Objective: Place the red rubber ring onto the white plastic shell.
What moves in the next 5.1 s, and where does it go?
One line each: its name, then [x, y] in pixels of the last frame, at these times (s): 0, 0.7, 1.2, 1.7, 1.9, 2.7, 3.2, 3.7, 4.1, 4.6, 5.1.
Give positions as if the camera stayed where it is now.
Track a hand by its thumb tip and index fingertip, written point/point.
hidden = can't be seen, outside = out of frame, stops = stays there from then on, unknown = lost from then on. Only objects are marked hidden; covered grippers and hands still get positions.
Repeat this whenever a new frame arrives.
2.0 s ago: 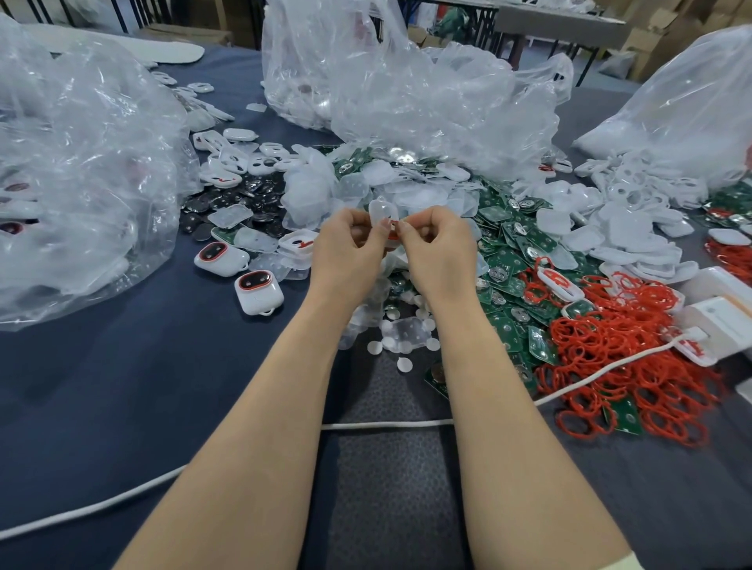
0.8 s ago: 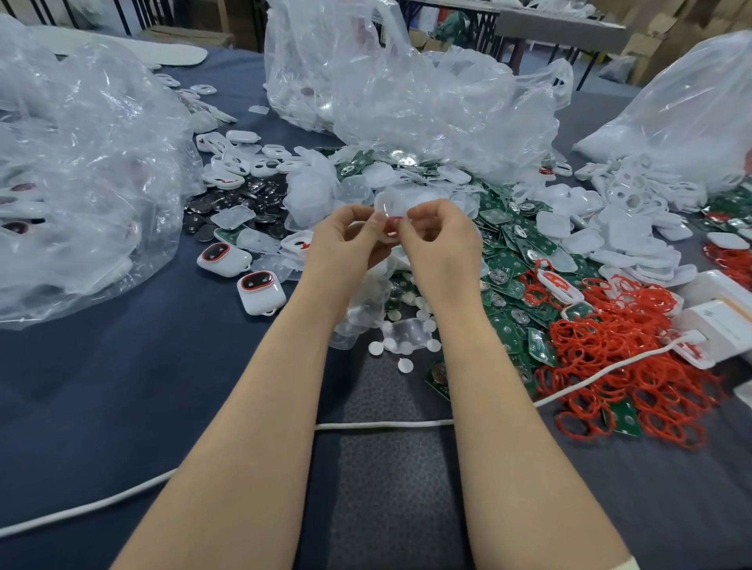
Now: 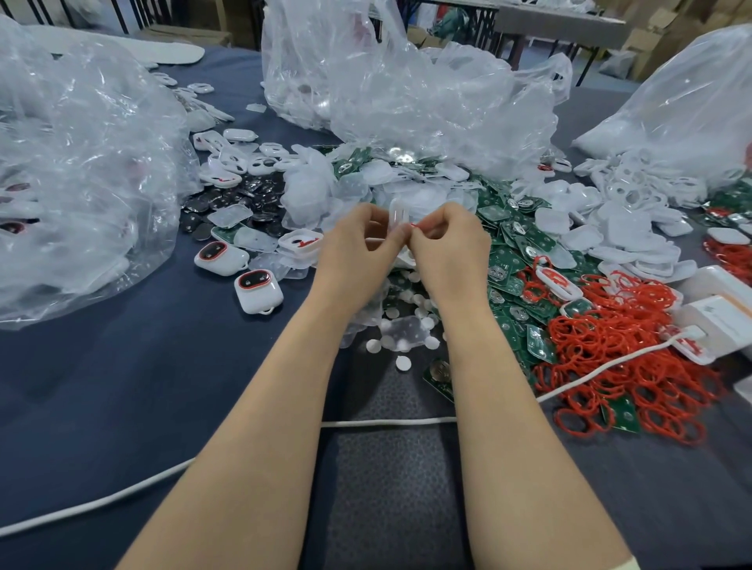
white plastic shell: [397, 219] [386, 213] [385, 217] [385, 219] [383, 218] [384, 222] [385, 219] [388, 217] [383, 214] [386, 215] [381, 220]
red rubber ring: [410, 229] [389, 223] [389, 227] [390, 228] [391, 229] [392, 235] [389, 220] [390, 221] [389, 223] stops
left hand: [406, 220]/[396, 223] [375, 214]/[382, 210] [368, 213]/[378, 211] [376, 209]/[381, 214] [388, 219]/[377, 217] [384, 214]/[377, 221] [376, 211]/[379, 212] [376, 211]/[388, 212] [371, 214]/[380, 212] [369, 213]/[378, 210] [385, 223]/[380, 220]
right hand: [409, 224]/[416, 228] [405, 215]/[400, 220] [404, 219]/[400, 223] [403, 220]/[399, 224] [401, 219]/[398, 226] [402, 224]/[397, 230] [401, 218]/[403, 218] [401, 220]/[402, 223] stops

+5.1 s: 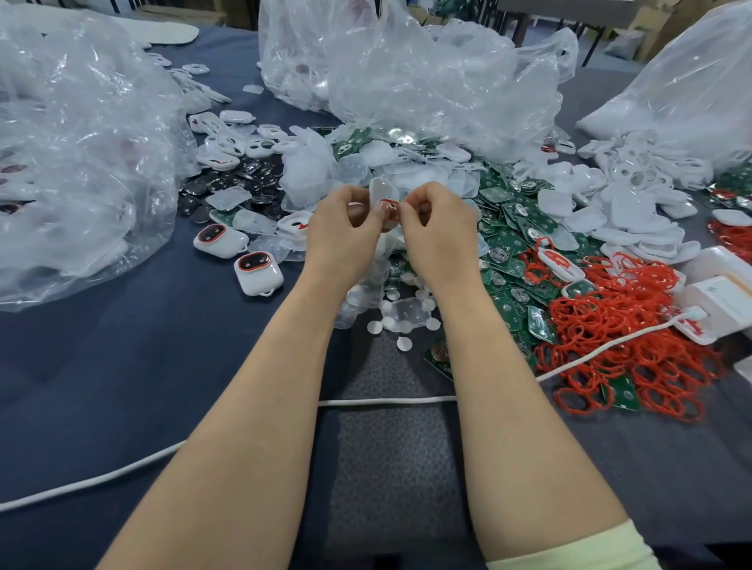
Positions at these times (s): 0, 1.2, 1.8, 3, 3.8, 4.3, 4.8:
white plastic shell: [382, 200] [388, 194] [365, 197] [399, 196] [392, 192] stops
red rubber ring: [389, 209] [392, 198] [390, 201] [412, 206] [399, 204] stops
left hand: [385, 203]/[381, 201] [379, 191]/[385, 192] [358, 188]/[366, 195] [406, 198]/[397, 194] [381, 195]/[386, 193] [382, 196]/[385, 193] [397, 200]/[384, 200]

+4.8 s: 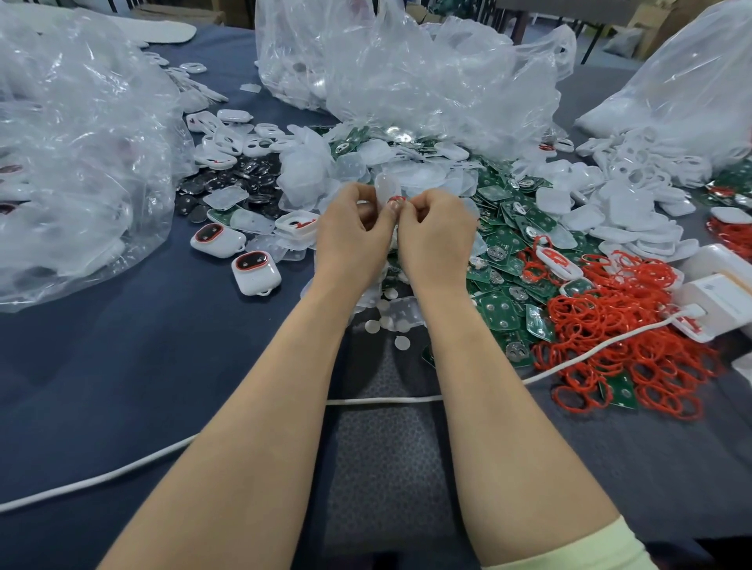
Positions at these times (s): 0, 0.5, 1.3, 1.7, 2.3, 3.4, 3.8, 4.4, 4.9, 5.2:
white plastic shell: [388, 195] [394, 198] [386, 205] [376, 199] [372, 206] [376, 206] [375, 210] stops
red rubber ring: [396, 203] [399, 204] [391, 210] [381, 202] [379, 213] [384, 211] [384, 215] [384, 221] stops
left hand: [395, 199]/[383, 199] [388, 202]/[389, 198] [380, 202]/[384, 205] [366, 196]/[374, 199] [368, 198]/[372, 209] [365, 190]/[377, 199] [365, 192]/[374, 204] [356, 201]/[374, 214] [369, 198]/[377, 210] [371, 201]/[379, 211]
right hand: [409, 197]/[402, 210] [404, 185]/[395, 202] [396, 191]/[387, 205] [388, 194]/[392, 188] [384, 206]/[385, 210] [398, 205]/[392, 201] [397, 206]/[388, 204] [397, 214]/[388, 214] stops

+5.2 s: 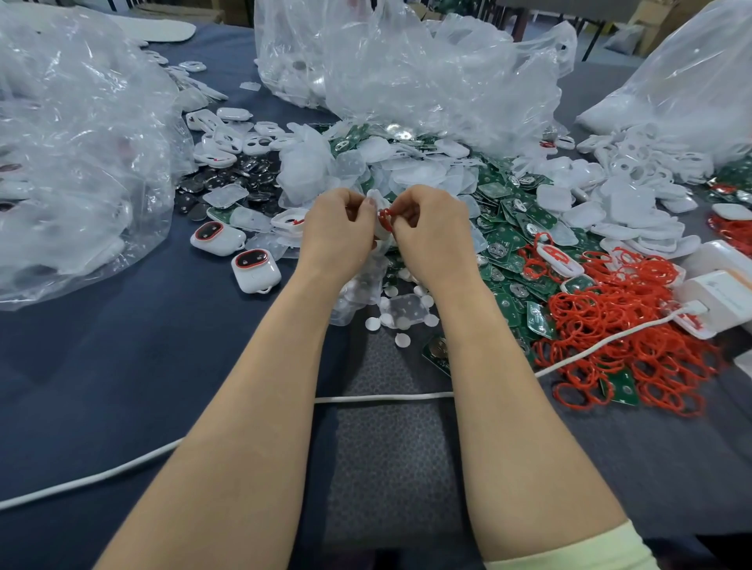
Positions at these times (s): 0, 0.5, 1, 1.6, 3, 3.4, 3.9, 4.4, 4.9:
white plastic shell: [376, 213] [379, 210] [373, 200] [386, 183] [386, 197] stops
red rubber ring: [385, 219] [390, 215] [379, 207] [389, 187] [392, 207] [398, 208] [393, 210] [388, 202] [389, 203]
left hand: [370, 198]/[378, 208] [397, 213]/[382, 209] [374, 205]/[377, 201] [374, 179]/[384, 177] [377, 194]/[388, 196] [399, 201]/[395, 199] [384, 200]/[384, 199] [375, 195]/[380, 195] [372, 196]/[382, 196]
right hand: [399, 213]/[391, 211] [404, 215]/[393, 212] [393, 204]/[386, 200] [395, 185]/[388, 187] [393, 199]/[397, 208] [397, 201]/[397, 211] [398, 203]/[398, 210] [399, 192]/[399, 199] [401, 193]/[400, 199]

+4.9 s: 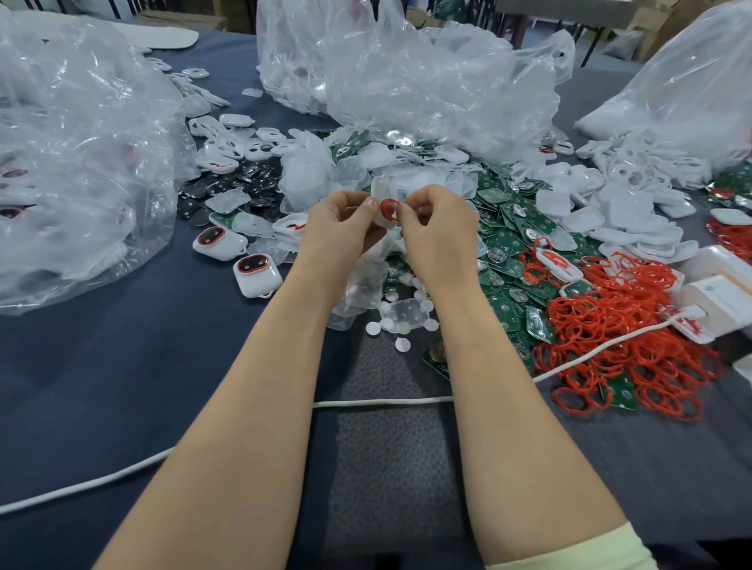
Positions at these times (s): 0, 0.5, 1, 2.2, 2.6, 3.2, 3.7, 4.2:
white plastic shell: [384, 201] [380, 204] [376, 204] [380, 199] [373, 197] [381, 198] [373, 187] [398, 195]
red rubber ring: [389, 209] [387, 213] [385, 214] [383, 208] [389, 204] [389, 201] [401, 199] [409, 205]
left hand: [372, 202]/[382, 202] [375, 206]/[378, 206] [383, 209]/[377, 209] [369, 197]/[378, 199] [364, 196]/[372, 198] [375, 197]/[380, 200] [365, 194]/[372, 192] [395, 202]/[395, 204]
right hand: [402, 200]/[401, 205] [402, 203]/[399, 207] [397, 208]/[392, 213] [388, 204]/[392, 211] [400, 197]/[403, 201] [390, 196]/[389, 187] [411, 192]/[404, 185] [414, 197]/[411, 201]

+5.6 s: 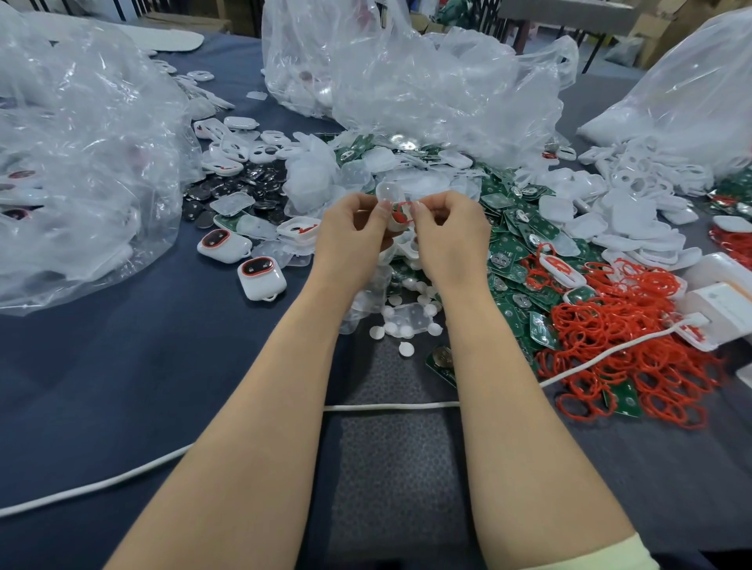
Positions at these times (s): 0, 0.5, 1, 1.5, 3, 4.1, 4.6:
white plastic shell: [394, 206] [394, 207] [391, 209] [389, 212] [397, 209] [403, 199] [375, 221]
left hand: [384, 201]/[390, 207] [390, 201]/[391, 208] [390, 205]/[388, 209] [386, 205]/[383, 205] [391, 209]/[388, 196] [390, 206]/[390, 194] [372, 200]/[374, 206]
right hand: [415, 197]/[415, 205] [413, 203]/[411, 211] [415, 204]/[411, 211] [415, 205]/[410, 210] [409, 213]/[405, 211] [402, 205]/[417, 203] [388, 226]/[372, 220]

